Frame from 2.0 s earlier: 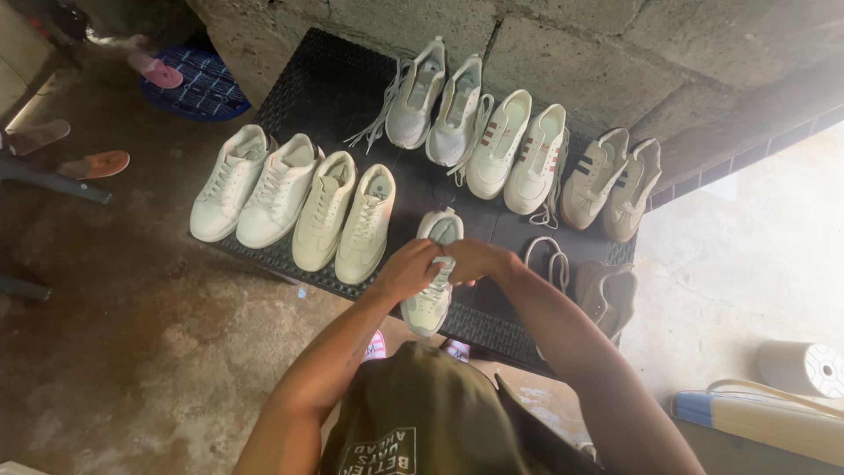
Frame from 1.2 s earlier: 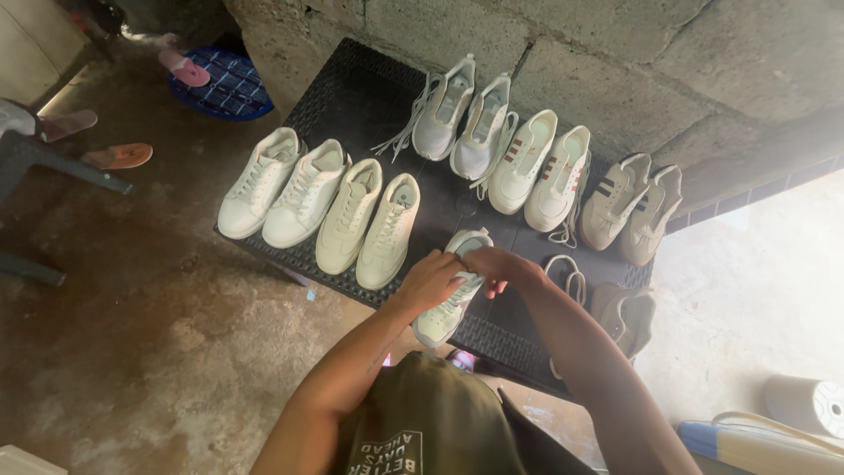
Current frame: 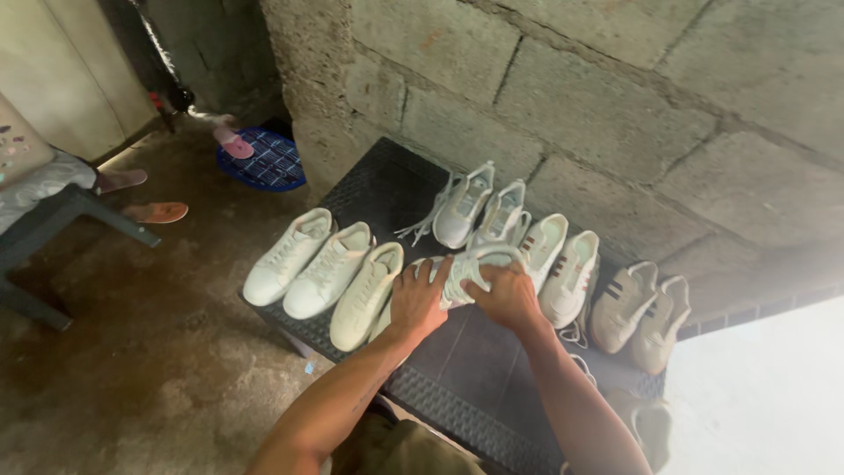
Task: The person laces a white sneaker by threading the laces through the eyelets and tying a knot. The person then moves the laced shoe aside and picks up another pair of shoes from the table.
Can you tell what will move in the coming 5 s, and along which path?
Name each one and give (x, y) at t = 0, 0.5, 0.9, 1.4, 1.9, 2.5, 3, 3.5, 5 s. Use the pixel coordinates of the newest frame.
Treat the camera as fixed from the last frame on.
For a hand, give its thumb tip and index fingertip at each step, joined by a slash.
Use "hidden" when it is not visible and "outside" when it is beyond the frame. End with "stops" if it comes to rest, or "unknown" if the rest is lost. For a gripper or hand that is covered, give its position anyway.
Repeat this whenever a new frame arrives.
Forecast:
white chunky sneaker with mauve panels: (455, 280) (396, 204) (374, 170) (375, 167) (378, 170) (376, 156) stops
white chunky sneaker with mauve panels: (642, 429) (642, 429) (642, 429) (642, 429) (642, 429) (642, 429) (642, 429) (585, 428) (497, 354)
left hand: (440, 301)/(449, 256) (377, 226)/(380, 186) (362, 192)/(360, 158) (376, 193)/(357, 162) (380, 206)/(362, 167) (369, 190)/(366, 155) (422, 250)/(434, 238) (484, 360)/(494, 353) (485, 381)/(486, 346)
right hand: (466, 285)/(480, 280) (391, 218)/(408, 210) (366, 180)/(384, 174) (373, 183)/(389, 171) (377, 183)/(390, 173) (392, 189)/(414, 171) (461, 305)/(487, 298) (562, 445)/(622, 465) (472, 385)/(515, 377)

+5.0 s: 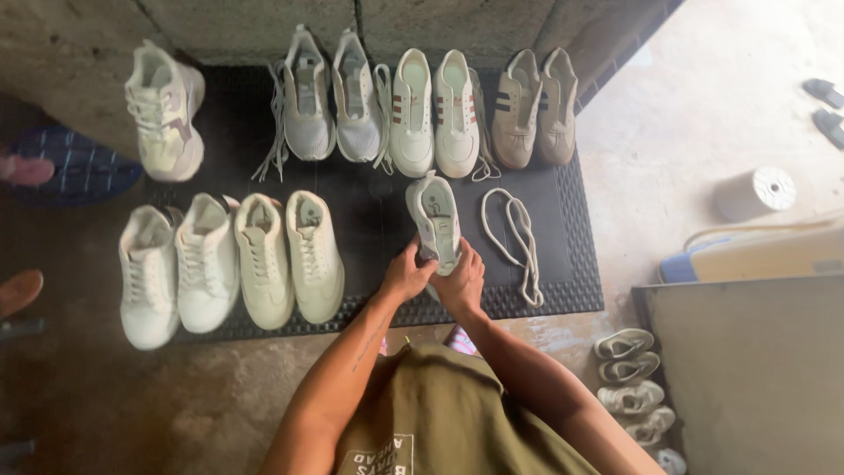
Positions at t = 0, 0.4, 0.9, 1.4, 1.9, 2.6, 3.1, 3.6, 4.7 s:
white chunky sneaker with mauve panels: (435, 231) (462, 243) (468, 235) (472, 234) (473, 233) (473, 235) (479, 238) (473, 243) (487, 276)
white shoelace: (514, 244) (516, 222) (530, 232) (540, 238) (537, 239) (536, 238) (514, 241) (442, 269) (464, 268)
left hand: (436, 262)/(422, 229) (445, 269)/(434, 237) (449, 265)/(446, 255) (448, 261)/(447, 254) (445, 264)/(451, 251) (448, 261)/(446, 254) (380, 253)/(376, 253) (354, 229)/(357, 220) (358, 226)/(357, 232)
right hand: (430, 270)/(463, 239) (505, 268)/(500, 256) (498, 257)/(497, 246) (472, 262)/(469, 253) (466, 263)/(460, 253) (464, 259)/(454, 245) (464, 263)/(453, 247) (466, 265)/(461, 247) (511, 240)/(508, 243)

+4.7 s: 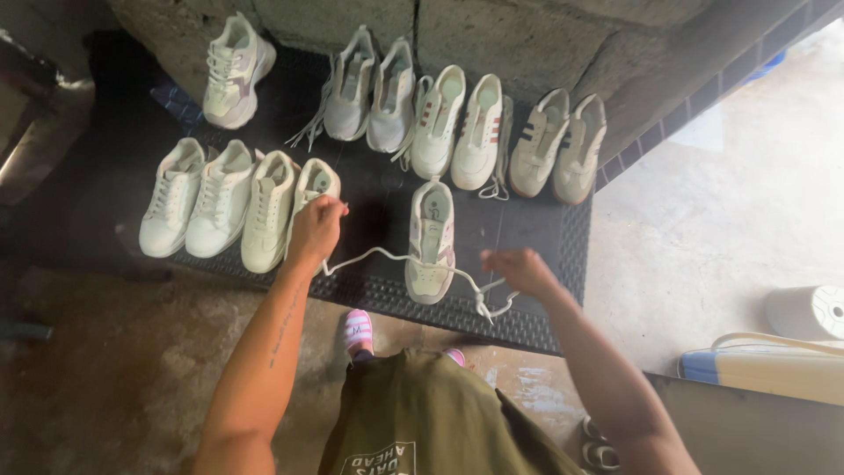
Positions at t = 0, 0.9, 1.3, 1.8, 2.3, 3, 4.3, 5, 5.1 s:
white shoelace: (429, 267) (486, 228) (486, 232) (489, 227) (490, 224) (474, 152) (508, 113) (442, 254) (439, 255)
left hand: (345, 203)/(345, 210) (481, 130)/(491, 130) (479, 75)/(491, 72) (513, 110)/(518, 100) (522, 130)/(517, 115) (416, 252)/(410, 252) (430, 263)/(424, 241) (387, 134)/(390, 142) (376, 131)/(378, 141)
right hand: (485, 258)/(485, 262) (544, 133)/(546, 120) (490, 179)/(489, 162) (537, 110)/(535, 87) (535, 113)/(535, 91) outside outside (523, 150)/(522, 138) (518, 164)/(517, 152)

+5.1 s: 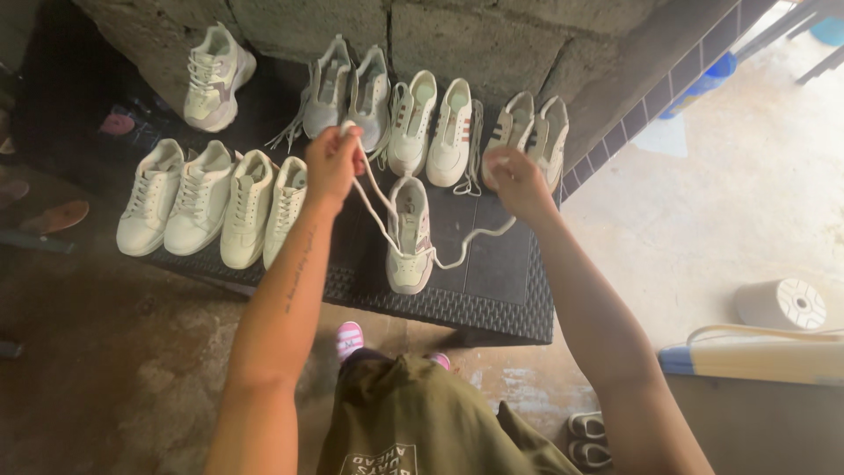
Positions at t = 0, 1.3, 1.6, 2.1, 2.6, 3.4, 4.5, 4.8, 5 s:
white shoelace: (422, 252) (366, 245) (368, 246) (368, 245) (371, 249) (378, 247) (361, 248) (356, 246) (380, 247)
left hand: (359, 135)/(361, 145) (415, 260)/(420, 259) (416, 259)/(420, 257) (420, 263)/(419, 261) (419, 265)/(416, 266) (363, 206)/(361, 198) (412, 257)/(408, 258) (402, 251)/(399, 255) (366, 233)/(363, 240)
right hand: (494, 164)/(493, 152) (431, 270)/(434, 265) (429, 268)/(432, 263) (427, 265)/(422, 233) (427, 250)/(424, 243) (434, 259)/(430, 230) (418, 257)/(431, 248) (423, 257)/(434, 242) (431, 257)/(436, 250)

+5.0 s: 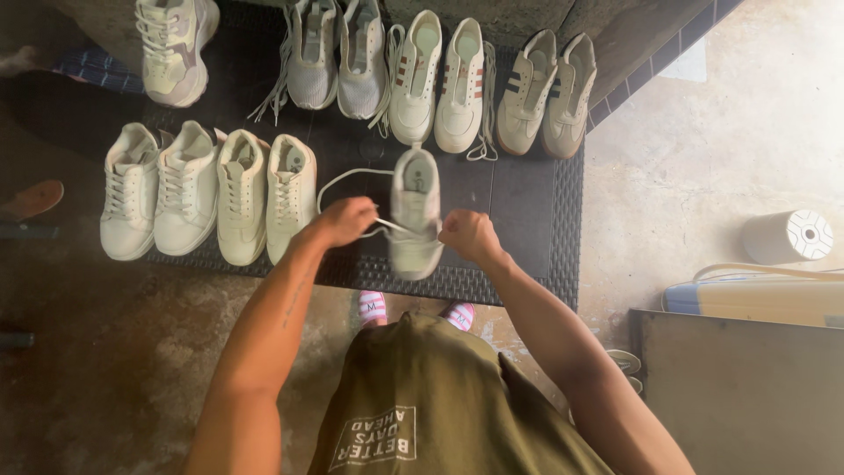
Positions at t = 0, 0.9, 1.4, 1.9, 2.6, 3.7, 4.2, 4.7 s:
white chunky sneaker with mauve panels: (415, 215) (407, 214) (407, 212) (406, 212) (401, 217) (390, 220) (389, 223) (383, 228)
white shoelace: (389, 226) (347, 207) (347, 207) (343, 206) (340, 209) (334, 210) (332, 212) (322, 209)
left hand: (373, 212)/(369, 218) (395, 238)/(392, 233) (398, 227)/(393, 225) (397, 241)/(403, 232) (394, 226)/(395, 221) (390, 242)/(390, 235) (393, 230)/(395, 225) (384, 221)/(385, 218)
right hand: (445, 233)/(449, 224) (421, 253)/(421, 268) (414, 259)/(413, 257) (406, 249)/(406, 255) (405, 260)/(406, 231) (405, 258)/(412, 257) (400, 257)/(403, 265) (403, 253)/(400, 241)

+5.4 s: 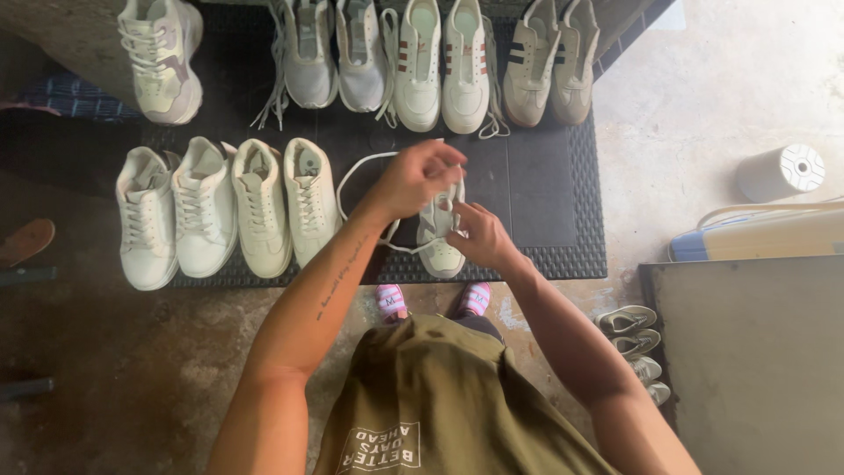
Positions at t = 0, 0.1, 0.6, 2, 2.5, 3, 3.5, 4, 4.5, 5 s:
white chunky sneaker with mauve panels: (440, 216) (454, 209) (454, 209) (446, 201) (453, 199) (452, 186) stops
white shoelace: (396, 244) (410, 246) (472, 205) (406, 243) (437, 256) (477, 191) (474, 184) (461, 201) (461, 201) (477, 183)
left hand: (460, 177)/(461, 166) (489, 179)/(496, 160) (417, 222)/(409, 252) (157, 153)/(181, 142) (350, 163)/(359, 167) (434, 220)/(430, 222) (435, 212)/(431, 215) (435, 215)/(431, 214) (439, 197)/(420, 197) (441, 188)/(428, 204)
right hand: (453, 232)/(450, 211) (463, 206)/(459, 199) (615, 148)/(605, 154) (438, 241)/(436, 236) (458, 226)/(447, 218) (456, 232)/(444, 226) (451, 214)/(447, 206) (444, 213)/(443, 208) (450, 208)/(451, 211) (457, 210)/(455, 201)

